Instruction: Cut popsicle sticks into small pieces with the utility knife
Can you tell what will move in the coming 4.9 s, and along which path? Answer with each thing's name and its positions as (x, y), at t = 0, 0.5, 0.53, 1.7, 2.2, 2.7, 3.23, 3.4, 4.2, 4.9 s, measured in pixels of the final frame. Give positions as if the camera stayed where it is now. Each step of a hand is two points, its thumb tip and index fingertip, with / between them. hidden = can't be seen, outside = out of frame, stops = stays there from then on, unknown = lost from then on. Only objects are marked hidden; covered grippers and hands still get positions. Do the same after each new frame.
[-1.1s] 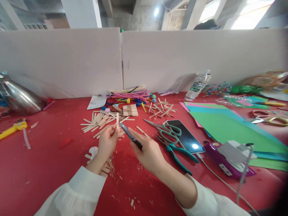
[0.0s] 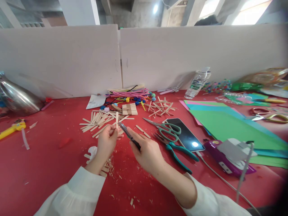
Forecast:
green and black utility knife: (130, 137) (130, 136) (130, 137) (137, 132) (133, 136) (132, 136) (130, 137) (128, 137) (129, 135) (132, 134)
right hand: (134, 143)/(127, 128) (133, 144)/(126, 129) (133, 144)/(126, 129) (140, 139)/(132, 124) (136, 142)/(128, 128) (136, 142)/(128, 128) (130, 144)/(125, 129) (131, 145)/(125, 129) (129, 142)/(125, 128) (138, 142)/(127, 128)

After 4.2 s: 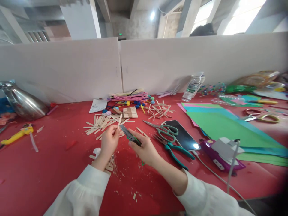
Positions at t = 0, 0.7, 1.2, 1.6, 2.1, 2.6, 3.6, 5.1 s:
right hand: (131, 143)/(127, 130) (139, 142)/(129, 129) (137, 143)/(128, 131) (139, 142)/(131, 131) (140, 143)/(131, 131) (134, 145)/(128, 133) (138, 145)/(130, 132) (134, 143)/(130, 131)

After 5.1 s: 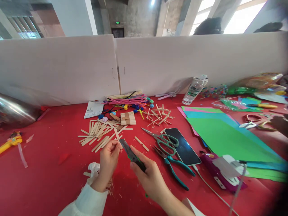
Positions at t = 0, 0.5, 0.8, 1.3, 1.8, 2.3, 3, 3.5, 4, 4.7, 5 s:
green and black utility knife: (133, 157) (134, 157) (134, 157) (132, 157) (135, 157) (135, 155) (135, 155) (136, 155) (134, 155) (135, 155) (138, 149)
right hand: (133, 163)/(129, 147) (138, 162)/(131, 147) (137, 161)/(130, 147) (136, 163)/(129, 149) (145, 169)/(128, 150) (139, 160)/(131, 147) (139, 161)/(131, 147) (139, 161)/(131, 146) (139, 160)/(131, 147) (139, 160)/(131, 146) (137, 155)/(138, 139)

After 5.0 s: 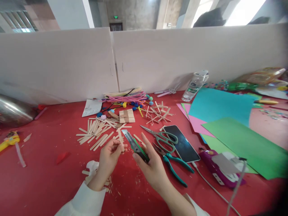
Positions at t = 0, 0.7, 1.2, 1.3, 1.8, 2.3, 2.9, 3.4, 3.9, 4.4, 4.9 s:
green and black utility knife: (136, 148) (143, 130) (139, 135) (139, 135) (140, 134) (138, 136) (142, 133) (142, 134) (141, 136) (141, 136) (145, 132)
wooden popsicle stick: (121, 140) (131, 147) (132, 148) (132, 148) (132, 147) (131, 148) (132, 147) stops
left hand: (123, 144)/(121, 147) (125, 146)/(124, 154) (128, 150)/(129, 153) (127, 149)/(128, 154) (130, 150)/(129, 153) (127, 149)/(128, 154) (129, 149)/(129, 150) (124, 148)/(125, 152) (128, 150)/(129, 151) (125, 151)/(127, 157) (129, 150)/(131, 150)
right hand: (135, 154)/(137, 137) (136, 135)/(140, 137) (134, 141)/(138, 142) (134, 141)/(138, 142) (135, 141)/(137, 141) (133, 142)/(136, 144) (136, 138)/(140, 140) (136, 141)/(140, 142) (135, 141)/(139, 143) (135, 142)/(138, 143) (137, 137)/(142, 140)

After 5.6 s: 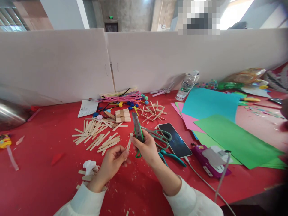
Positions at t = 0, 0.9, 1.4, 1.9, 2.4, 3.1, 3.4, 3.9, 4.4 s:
green and black utility knife: (139, 130) (124, 150) (125, 151) (126, 150) (125, 151) (124, 149) (124, 150) (124, 150) (127, 152)
wooden popsicle stick: (129, 145) (109, 135) (111, 136) (110, 135) (110, 135) (109, 134) (109, 134) (111, 135) (114, 137)
left hand: (129, 151)/(127, 158) (111, 141)/(111, 144) (112, 142)/(113, 143) (113, 140)/(113, 143) (113, 140)/(112, 143) (112, 139)/(112, 141) (112, 139)/(112, 142) (113, 140)/(113, 143) (115, 143)/(115, 146)
right hand: (131, 136)/(135, 137) (127, 154)/(119, 141) (128, 156)/(120, 142) (125, 153)/(121, 141) (128, 154)/(122, 142) (126, 154)/(121, 141) (127, 154)/(121, 142) (127, 155)/(121, 142) (135, 160)/(121, 146)

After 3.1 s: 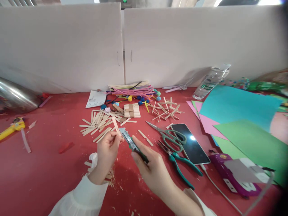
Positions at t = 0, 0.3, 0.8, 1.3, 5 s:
green and black utility knife: (134, 147) (133, 148) (133, 149) (136, 150) (149, 133)
wooden popsicle stick: (117, 128) (117, 129) (119, 129) (121, 132) (142, 146)
left hand: (120, 134)/(120, 136) (120, 135)/(120, 137) (121, 136)/(120, 139) (122, 138)/(123, 142) (137, 148)/(136, 144)
right hand: (135, 153)/(130, 138) (136, 153)/(130, 138) (136, 155)/(130, 139) (144, 160)/(129, 143) (142, 135)/(144, 140)

